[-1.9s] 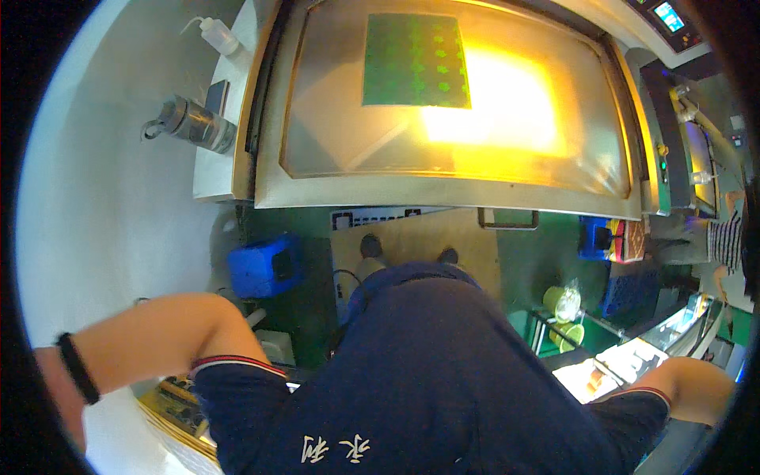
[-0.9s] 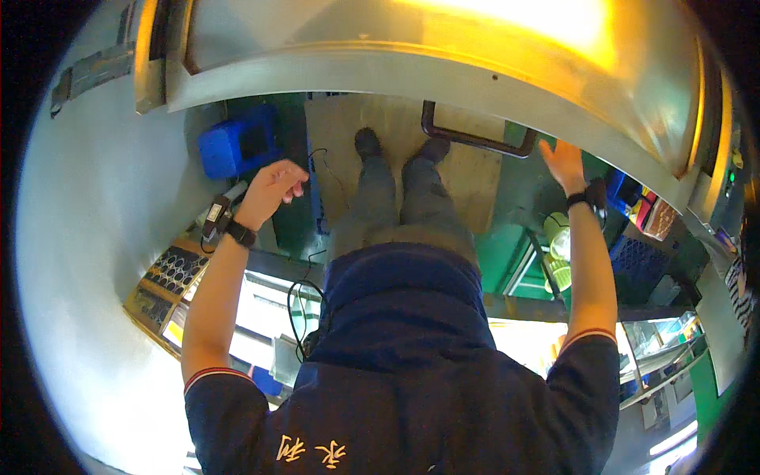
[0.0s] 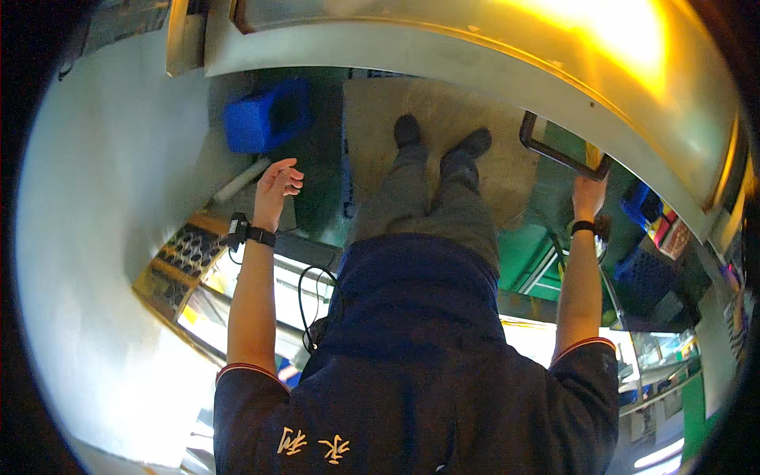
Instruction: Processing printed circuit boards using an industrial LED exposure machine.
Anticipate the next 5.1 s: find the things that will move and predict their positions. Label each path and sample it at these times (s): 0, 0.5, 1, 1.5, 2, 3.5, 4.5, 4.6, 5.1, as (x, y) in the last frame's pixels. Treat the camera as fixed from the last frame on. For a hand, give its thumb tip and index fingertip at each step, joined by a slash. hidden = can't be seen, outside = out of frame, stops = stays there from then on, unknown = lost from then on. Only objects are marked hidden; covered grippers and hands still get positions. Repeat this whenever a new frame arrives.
yellow squeegee with blue edge: (593, 157) (598, 288) (498, 76) outside hidden hidden (571, 60) (567, 56) (561, 74)
left hand: (287, 168)/(295, 161) (291, 72)/(296, 49) (379, 78)/(397, 16) outside unknown
right hand: (580, 176)/(598, 160) (559, 310)/(566, 304) (584, 154)/(579, 121) outside unknown

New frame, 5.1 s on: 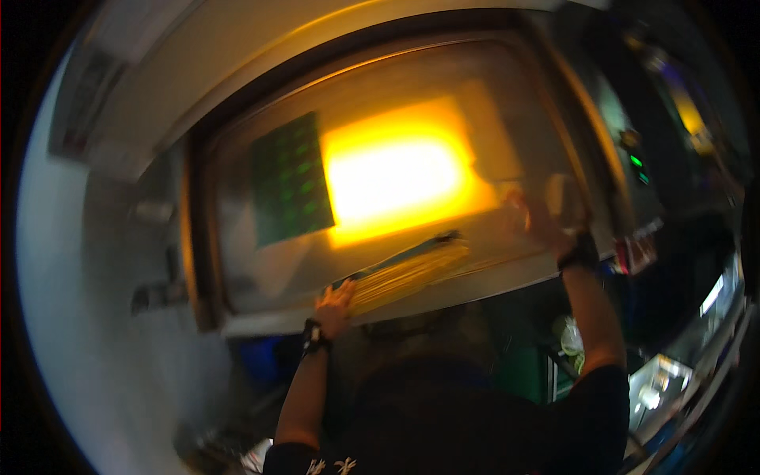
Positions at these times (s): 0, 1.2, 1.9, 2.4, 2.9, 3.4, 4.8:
yellow squeegee with blue edge: (398, 271) (306, 160) (352, 251) (433, 245) (382, 281) hidden hidden
metal exposure frame with clear lid and black handle: hidden hidden (331, 54) (338, 104) (345, 147) (348, 169) (349, 195)
left hand: (344, 311)/(350, 284) (273, 185)/(282, 161) (309, 292)/(306, 264) (357, 383)/(351, 376) (353, 400)/(344, 389) (333, 413)/(327, 400) (246, 320)/(240, 302)
right hand: (509, 224)/(511, 199) (350, 154)/(332, 140) (399, 253)/(377, 237) (466, 242)/(466, 228) (379, 254)/(367, 239) (395, 313)/(407, 303) (428, 277)/(425, 260)

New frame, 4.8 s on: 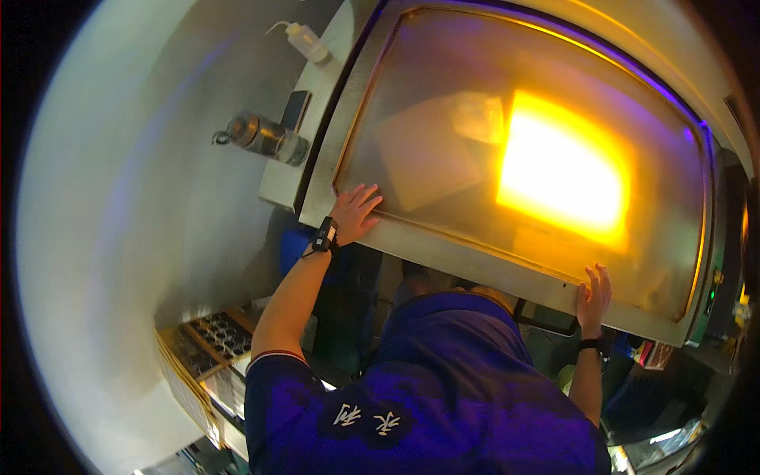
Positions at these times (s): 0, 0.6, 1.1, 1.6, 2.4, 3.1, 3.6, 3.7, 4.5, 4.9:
metal exposure frame with clear lid and black handle: (522, 160) (551, 153) stops
left hand: (373, 220)/(379, 197) (375, 224)/(388, 201) (375, 217)/(387, 200) (373, 208)/(383, 195) stops
right hand: (585, 284)/(591, 270) (552, 296)/(563, 283) (554, 295)/(563, 280) (549, 290)/(559, 277) (538, 288)/(548, 276) stops

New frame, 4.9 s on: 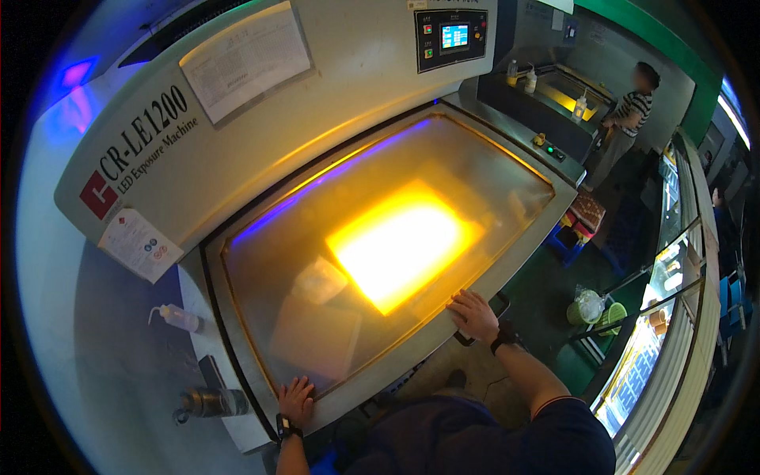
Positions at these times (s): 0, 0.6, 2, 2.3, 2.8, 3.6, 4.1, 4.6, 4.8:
left hand: (313, 398)/(311, 387) (308, 395)/(309, 387) (375, 447)/(383, 449) (382, 450)/(387, 453) (376, 446)/(378, 440) (364, 469)/(367, 465) outside (474, 462)/(463, 456) (464, 463)/(451, 456)
right hand: (455, 316)/(450, 304) (454, 313)/(449, 302) (526, 423)/(523, 422) (551, 387)/(548, 384) (548, 370)/(543, 376) (587, 324)/(582, 329) (655, 276)/(650, 273) (632, 150)/(625, 153) (581, 171)/(574, 181)

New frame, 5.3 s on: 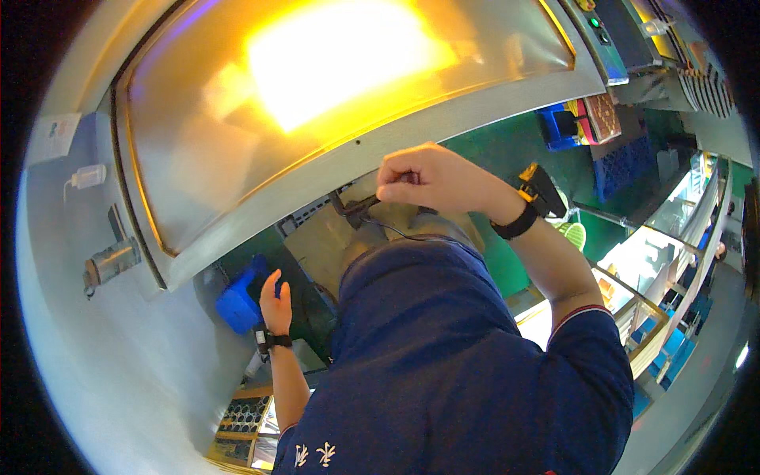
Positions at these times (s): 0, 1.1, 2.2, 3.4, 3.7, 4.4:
left hand: (286, 286)/(280, 273) (382, 339)/(400, 325) (215, 281)/(224, 272) (290, 259)/(278, 240) (320, 273)/(308, 256) (320, 275)/(309, 253)
right hand: (387, 195)/(390, 190) (339, 205)/(336, 189) (280, 252)/(269, 243) (600, 88)/(605, 64) (591, 67)/(593, 39) (579, 75)/(577, 70)

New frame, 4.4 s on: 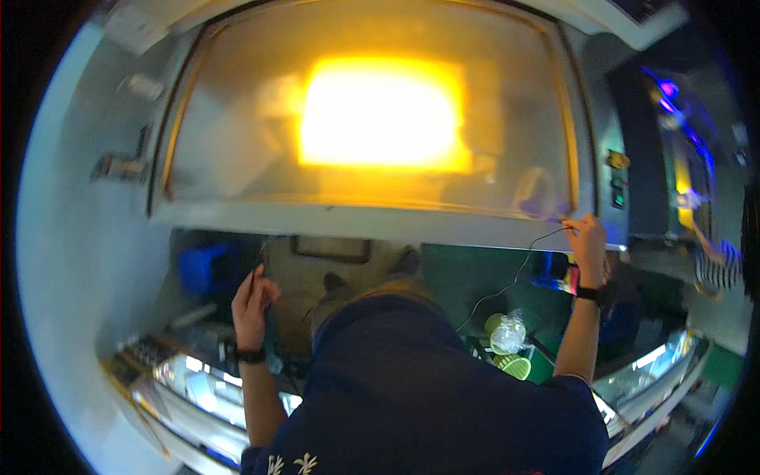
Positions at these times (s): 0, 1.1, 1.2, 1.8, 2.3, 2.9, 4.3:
metal exposure frame with clear lid and black handle: hidden hidden hidden hidden hidden (218, 163) (196, 119)
left hand: (256, 284)/(258, 264) (248, 331)/(244, 308) (248, 330)/(242, 308) (197, 307)/(205, 302) (169, 318)/(172, 306) (199, 293)/(201, 273) (127, 224)/(130, 204)
right hand: (569, 230)/(570, 224) (240, 278)/(247, 287) (242, 275)/(249, 284) (294, 249)/(298, 254) (358, 201)/(360, 206) (396, 199)/(395, 184) (352, 189)/(362, 185)

